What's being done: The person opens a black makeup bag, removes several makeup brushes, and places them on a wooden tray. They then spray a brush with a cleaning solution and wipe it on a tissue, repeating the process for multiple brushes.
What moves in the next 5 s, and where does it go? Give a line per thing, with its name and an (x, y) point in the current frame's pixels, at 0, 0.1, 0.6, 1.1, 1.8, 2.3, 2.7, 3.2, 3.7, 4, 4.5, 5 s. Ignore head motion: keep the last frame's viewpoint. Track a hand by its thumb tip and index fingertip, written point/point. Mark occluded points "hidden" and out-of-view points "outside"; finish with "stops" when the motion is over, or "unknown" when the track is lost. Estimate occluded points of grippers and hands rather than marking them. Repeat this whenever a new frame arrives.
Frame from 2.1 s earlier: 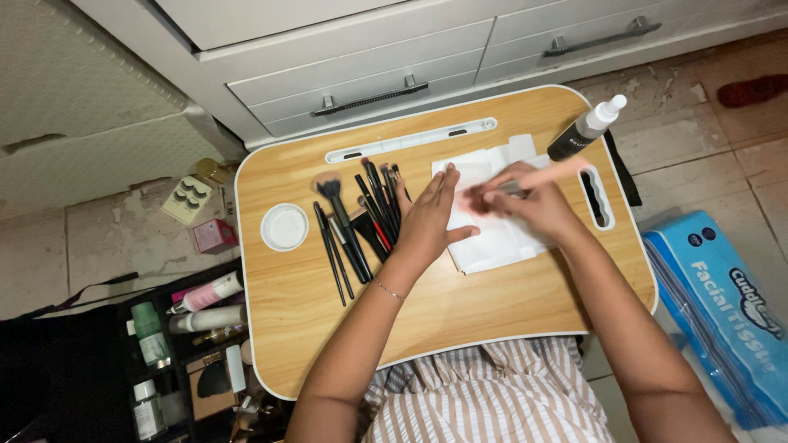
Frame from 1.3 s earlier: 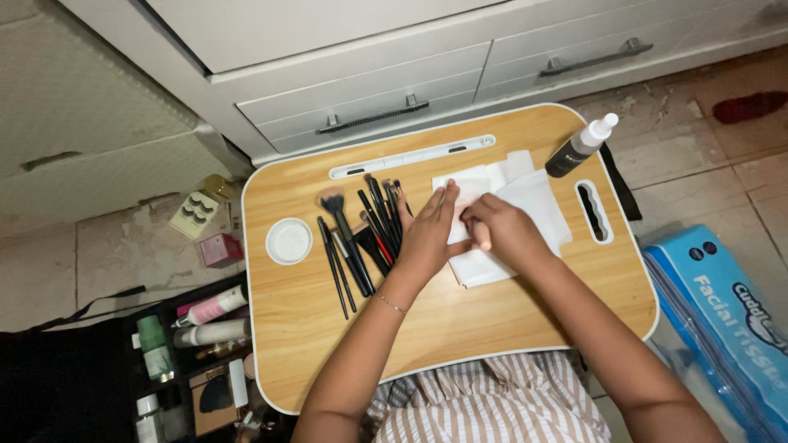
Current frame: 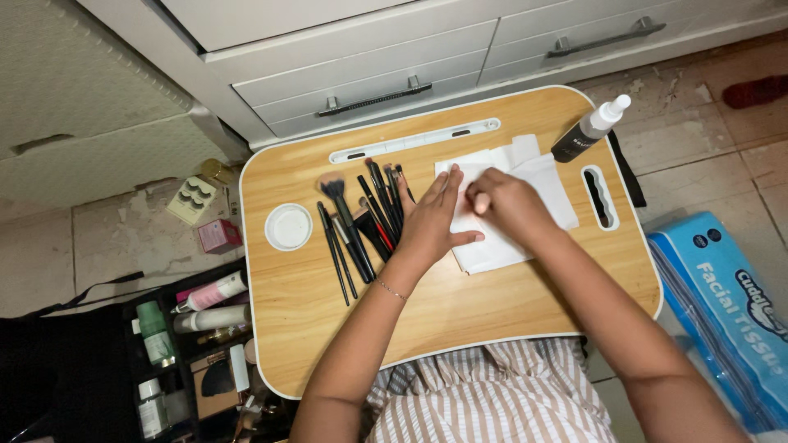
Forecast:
peach-handled makeup brush: (480, 201) (471, 212) (470, 212) (469, 212) (473, 188) (476, 193) (491, 192) (481, 192) (480, 188) (486, 206) (486, 205) (494, 200)
right hand: (478, 208)/(475, 201) (472, 218)/(468, 207) (467, 211)/(466, 209) (467, 212)/(466, 208) (470, 195)/(473, 192) (471, 202)/(468, 198) (482, 205)/(478, 200) (473, 203)/(471, 198) (474, 199)/(472, 195) (474, 218)/(476, 217) stops

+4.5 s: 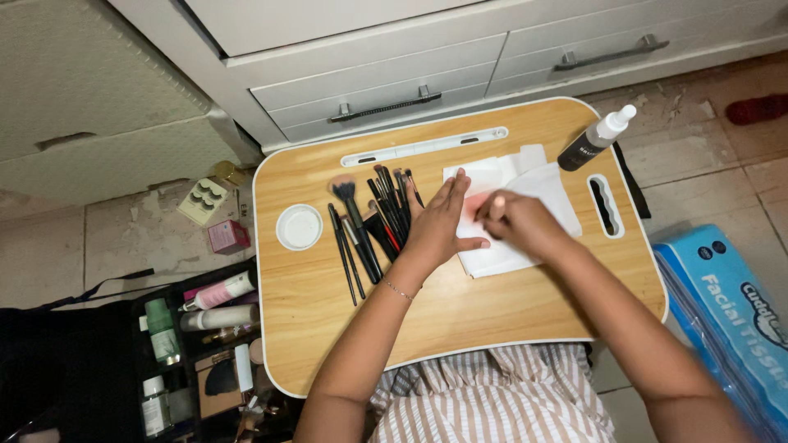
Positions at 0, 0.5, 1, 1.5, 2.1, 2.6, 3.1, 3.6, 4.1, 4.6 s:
peach-handled makeup brush: (495, 209) (504, 205) (529, 198) (510, 226) (504, 204) (493, 196) (493, 196) (488, 207) (490, 217) (496, 210)

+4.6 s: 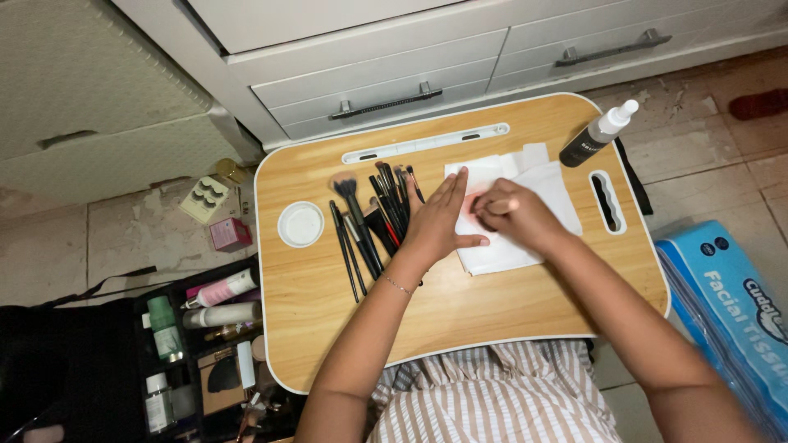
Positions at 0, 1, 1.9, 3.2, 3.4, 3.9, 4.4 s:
peach-handled makeup brush: (496, 207) (510, 229) (495, 179) (515, 201) (520, 210) (508, 215) (495, 217)
left hand: (489, 248)/(461, 169) (490, 247)/(461, 169) (491, 249)/(461, 167) (490, 253)/(460, 169) (489, 251)/(459, 167) (473, 221)/(465, 174) (435, 184)/(435, 161)
right hand: (481, 213)/(483, 211) (493, 227)/(488, 218) (477, 188)/(482, 191) (495, 215)/(499, 218) (497, 222)/(498, 220) (506, 210)/(494, 191) (512, 195)/(499, 172)

